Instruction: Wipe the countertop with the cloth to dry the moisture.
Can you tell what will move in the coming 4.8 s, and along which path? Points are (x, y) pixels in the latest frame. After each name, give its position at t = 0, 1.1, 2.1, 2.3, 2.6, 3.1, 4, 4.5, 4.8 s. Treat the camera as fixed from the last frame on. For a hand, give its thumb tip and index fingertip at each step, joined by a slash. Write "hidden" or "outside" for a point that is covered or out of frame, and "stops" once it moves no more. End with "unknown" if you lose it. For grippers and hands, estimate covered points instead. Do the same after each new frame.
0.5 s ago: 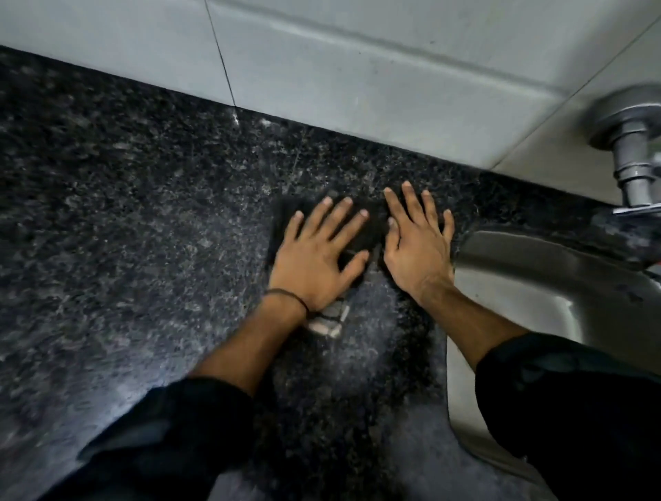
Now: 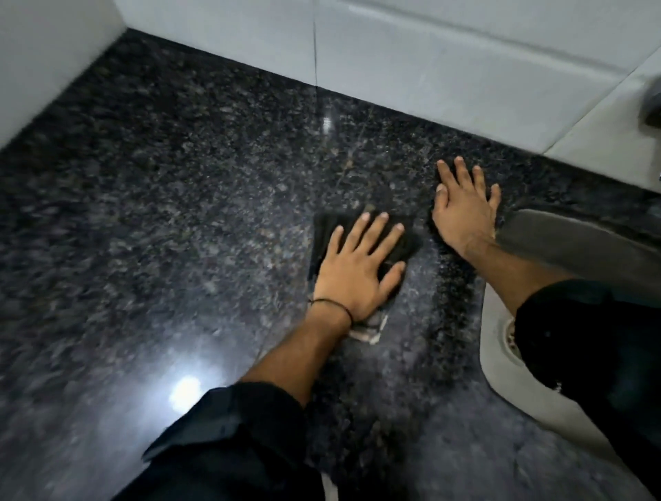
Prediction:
dark folded cloth: (362, 267) (237, 379) (357, 354) (364, 356) (371, 325) (418, 238) (466, 179) (403, 371) (504, 445)
left hand: (398, 266)/(395, 227) (276, 356)/(254, 316) (396, 314)/(375, 274) (315, 279)/(307, 251) (291, 304)/(280, 278) (336, 264)/(321, 234) (337, 263)/(322, 230) (328, 270)/(320, 240) (357, 397)/(354, 353)
right hand: (442, 188)/(444, 165) (382, 304)/(381, 269) (431, 314)/(432, 276) (371, 338)/(380, 288) (343, 339)/(340, 296) (392, 248)/(389, 214) (441, 183)/(435, 157) (372, 401)/(363, 354) (464, 426)/(481, 380)

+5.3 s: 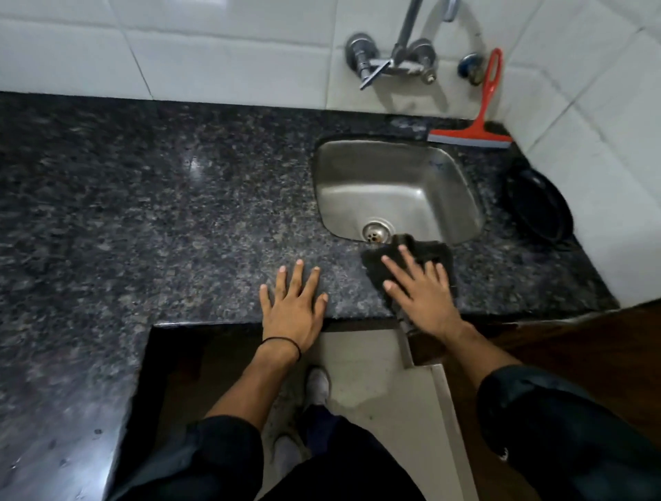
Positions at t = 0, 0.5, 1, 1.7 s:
dark folded cloth: (409, 279) (430, 279) (475, 252) (552, 195)
left hand: (321, 293)/(315, 266) (327, 287)/(317, 266) (417, 233)/(415, 227) (437, 166)/(430, 150)
right hand: (387, 283)/(387, 256) (413, 275)/(413, 255) (493, 247)/(477, 227) (523, 192)/(524, 182)

